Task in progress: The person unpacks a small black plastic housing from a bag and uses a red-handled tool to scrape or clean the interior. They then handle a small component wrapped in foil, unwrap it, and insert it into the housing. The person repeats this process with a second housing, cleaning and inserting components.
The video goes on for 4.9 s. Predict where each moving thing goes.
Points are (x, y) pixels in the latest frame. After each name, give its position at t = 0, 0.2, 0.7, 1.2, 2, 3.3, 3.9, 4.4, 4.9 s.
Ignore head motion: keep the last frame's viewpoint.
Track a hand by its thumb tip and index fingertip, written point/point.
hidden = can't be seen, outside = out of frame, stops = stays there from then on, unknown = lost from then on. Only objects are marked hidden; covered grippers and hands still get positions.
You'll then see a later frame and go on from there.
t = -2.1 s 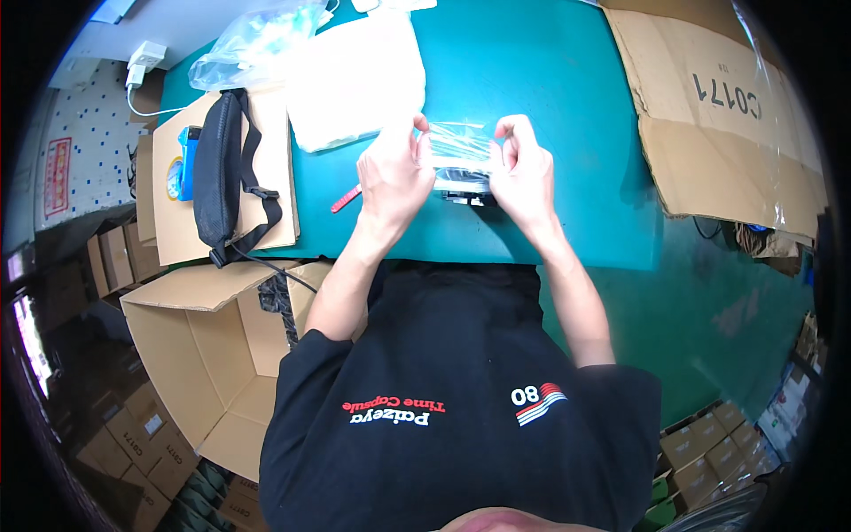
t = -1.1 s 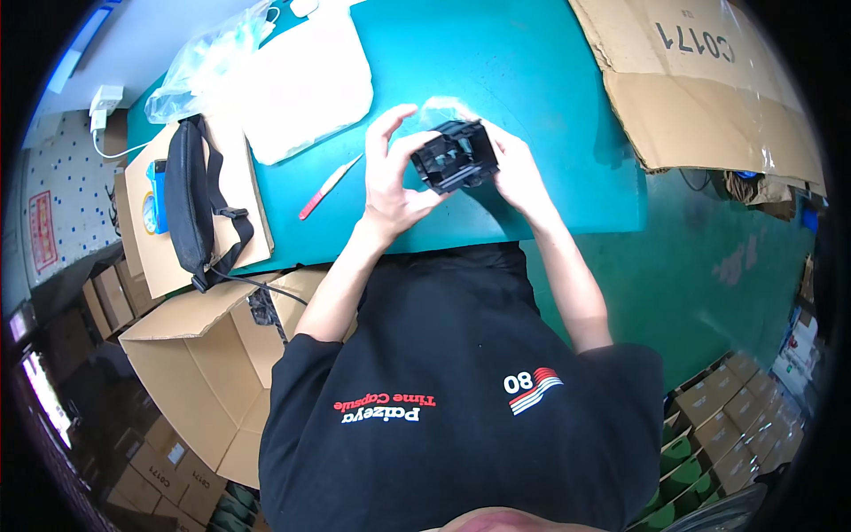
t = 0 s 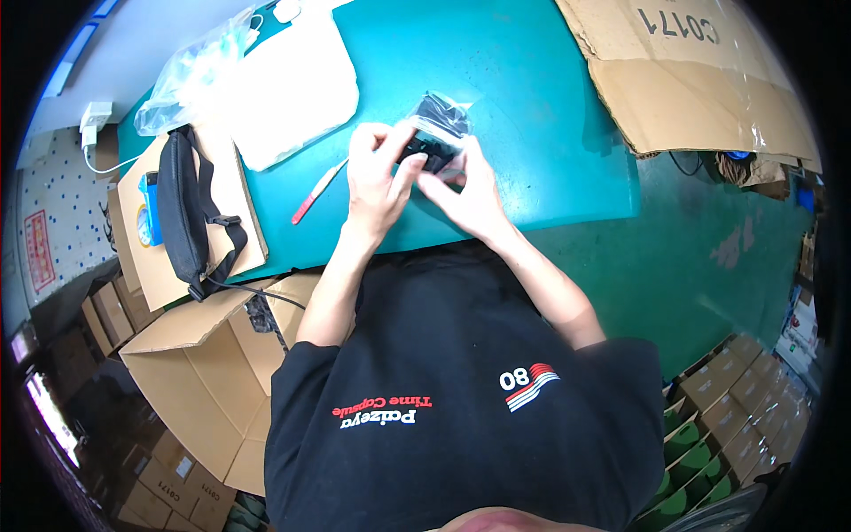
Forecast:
black plastic housing: (433, 138) (443, 144) (434, 143) (438, 169) (438, 165) (278, 335) stops
small clear plastic bag: (441, 120) (444, 123) (434, 149) (430, 168) (430, 153) (276, 334) stops
left hand: (426, 157)/(413, 126) (414, 156)/(408, 139) (393, 158)/(395, 134) (393, 168)/(400, 146) (445, 197)/(434, 154) (257, 327)/(269, 330) (259, 324)/(266, 329) (258, 330)/(267, 334) (256, 333)/(264, 333)
right hand: (424, 176)/(447, 159) (458, 140)/(467, 145) (472, 136)/(468, 130) (448, 177)/(450, 158) (439, 186)/(437, 164) (243, 468)/(240, 468) (331, 444)/(341, 513) (508, 423)/(532, 514) (566, 425)/(557, 515)

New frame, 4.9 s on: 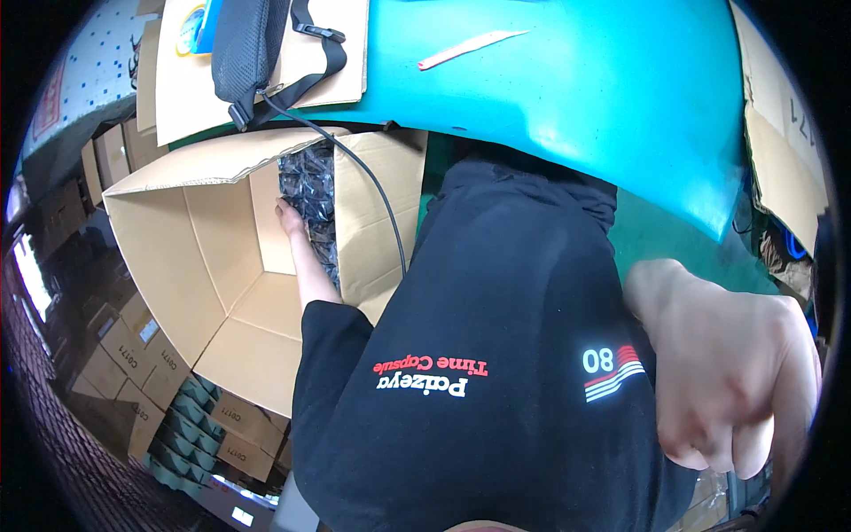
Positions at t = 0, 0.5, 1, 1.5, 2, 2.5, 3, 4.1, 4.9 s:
left hand: (274, 197)/(282, 200) (275, 200)/(279, 203) (273, 199)/(278, 202) (265, 211)/(276, 215) (337, 120)/(332, 95) outside outside outside outside
right hand: (793, 413)/(758, 488) (660, 504)/(627, 521) (483, 527)/(463, 512) (514, 367)/(502, 364) (594, 95)/(596, 98) (663, 162)/(661, 163) (661, 159)/(660, 161) stops

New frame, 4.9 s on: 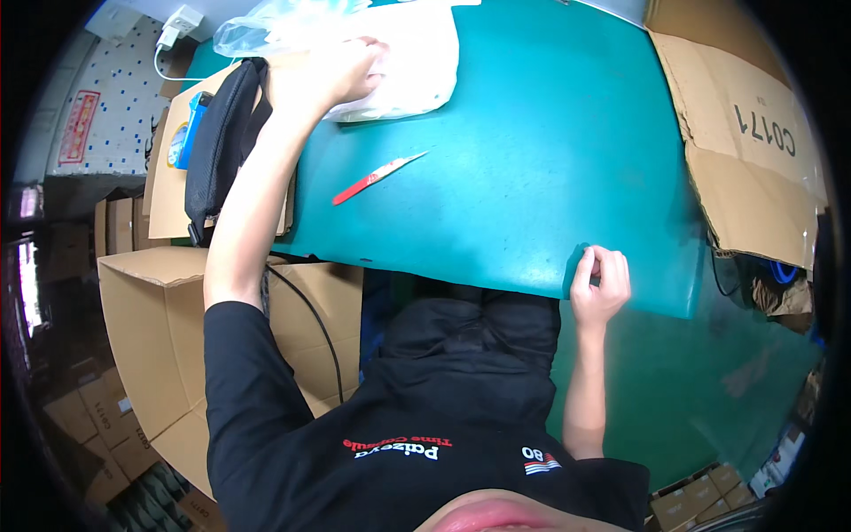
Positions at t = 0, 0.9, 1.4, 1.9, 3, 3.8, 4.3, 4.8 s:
red-handled knife: (378, 176) (378, 176) (384, 170) (429, 122) (556, 102) stops
left hand: (379, 68)/(381, 49) (358, 160)/(356, 140) (369, 176)/(360, 175) (423, 129)/(421, 128) (548, 109)/(539, 108) stops
right hand: (591, 249)/(590, 254) (554, 117)/(556, 123) (543, 104)/(546, 108) (524, 77)/(520, 84) (576, 99)/(578, 106) (581, 99)/(582, 106) (586, 98)/(586, 106) (592, 94)/(580, 94)

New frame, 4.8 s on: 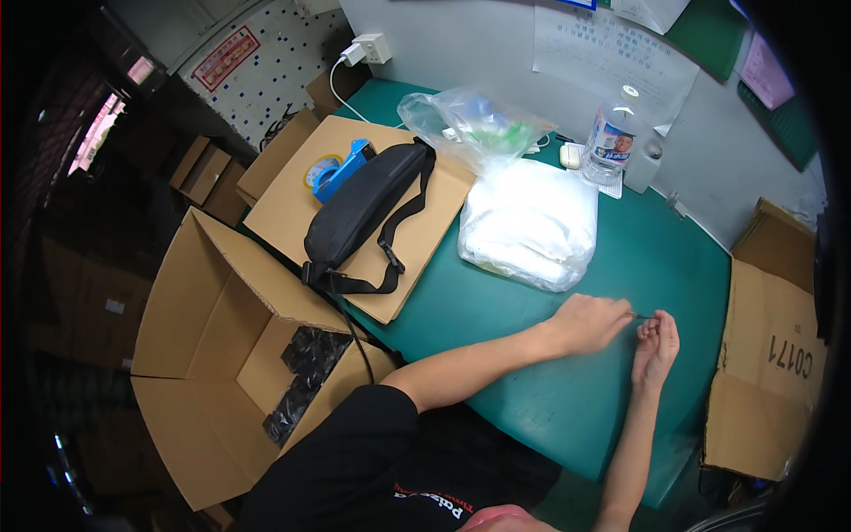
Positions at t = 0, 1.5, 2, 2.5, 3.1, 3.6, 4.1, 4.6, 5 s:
red-handled knife: (637, 317) (621, 312) (615, 310) (604, 302) (606, 312) (608, 318) (617, 315) (616, 309) (615, 306)
black plastic housing: hidden (580, 171) (580, 171) (558, 156) (609, 273) (611, 302) stops
left hand: (625, 321)/(621, 314) (617, 319)/(616, 310) (618, 308)/(622, 289) (553, 168)/(546, 162) (601, 266)/(595, 259) (602, 295)/(610, 284) (605, 315)/(615, 306) (600, 305)/(614, 300) (599, 303)/(615, 294)
right hand: (665, 316)/(656, 312) (646, 315)/(642, 308) (647, 311)/(639, 311) (638, 295)/(629, 301) (624, 304)/(619, 308) (637, 309)/(628, 310) (648, 313)/(637, 315) (637, 311)/(633, 309) (636, 310)/(631, 306)

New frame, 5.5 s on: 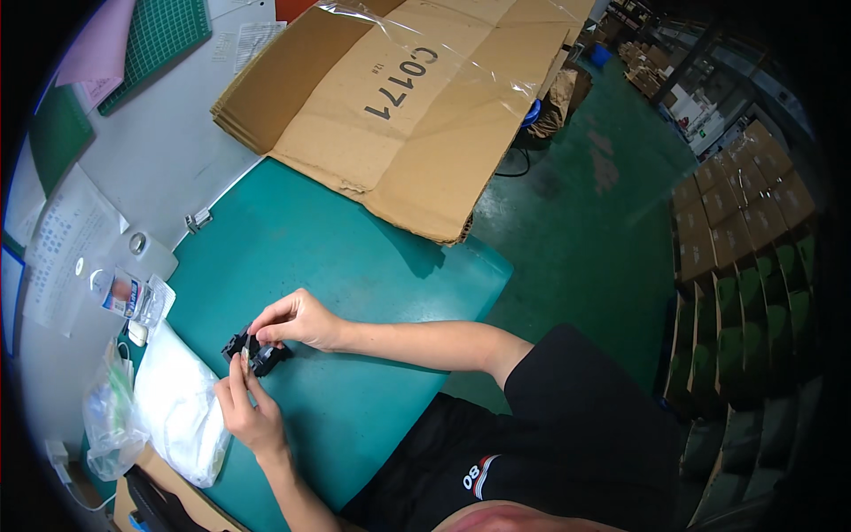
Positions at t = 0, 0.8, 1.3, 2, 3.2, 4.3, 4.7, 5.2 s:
red-handled knife: (246, 356) (246, 355) (254, 355) (255, 355) (267, 350) stops
left hand: (247, 369)/(236, 354) (247, 370)/(238, 354) (253, 370)/(246, 354) (255, 367)/(248, 353) (275, 364)/(258, 351) stops

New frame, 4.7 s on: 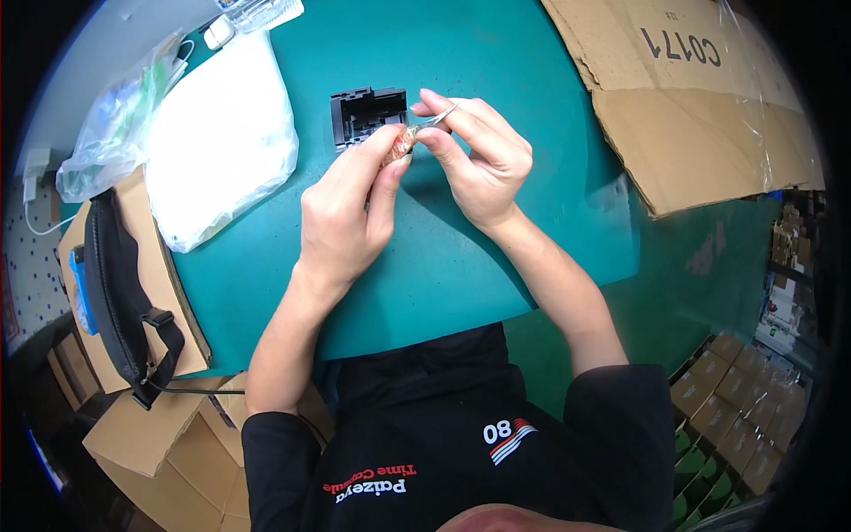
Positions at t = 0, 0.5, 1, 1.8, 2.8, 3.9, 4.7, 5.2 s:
red-handled knife: (408, 138) (409, 140) (408, 139) (393, 139) (415, 159) (421, 162) (412, 157) (405, 153)
left hand: (399, 159)/(399, 127) (399, 161)/(398, 129) (398, 160)/(398, 127) (375, 153)/(386, 133) (410, 171)/(410, 155) (415, 175)/(420, 154) (409, 167)/(410, 149) (401, 167)/(405, 150)
right hand: (413, 132)/(421, 92) (410, 131)/(419, 94) (414, 133)/(424, 95) (426, 113)/(412, 86) (419, 125)/(411, 114) (413, 123)/(410, 116) (420, 132)/(438, 143) (417, 126)/(448, 149)

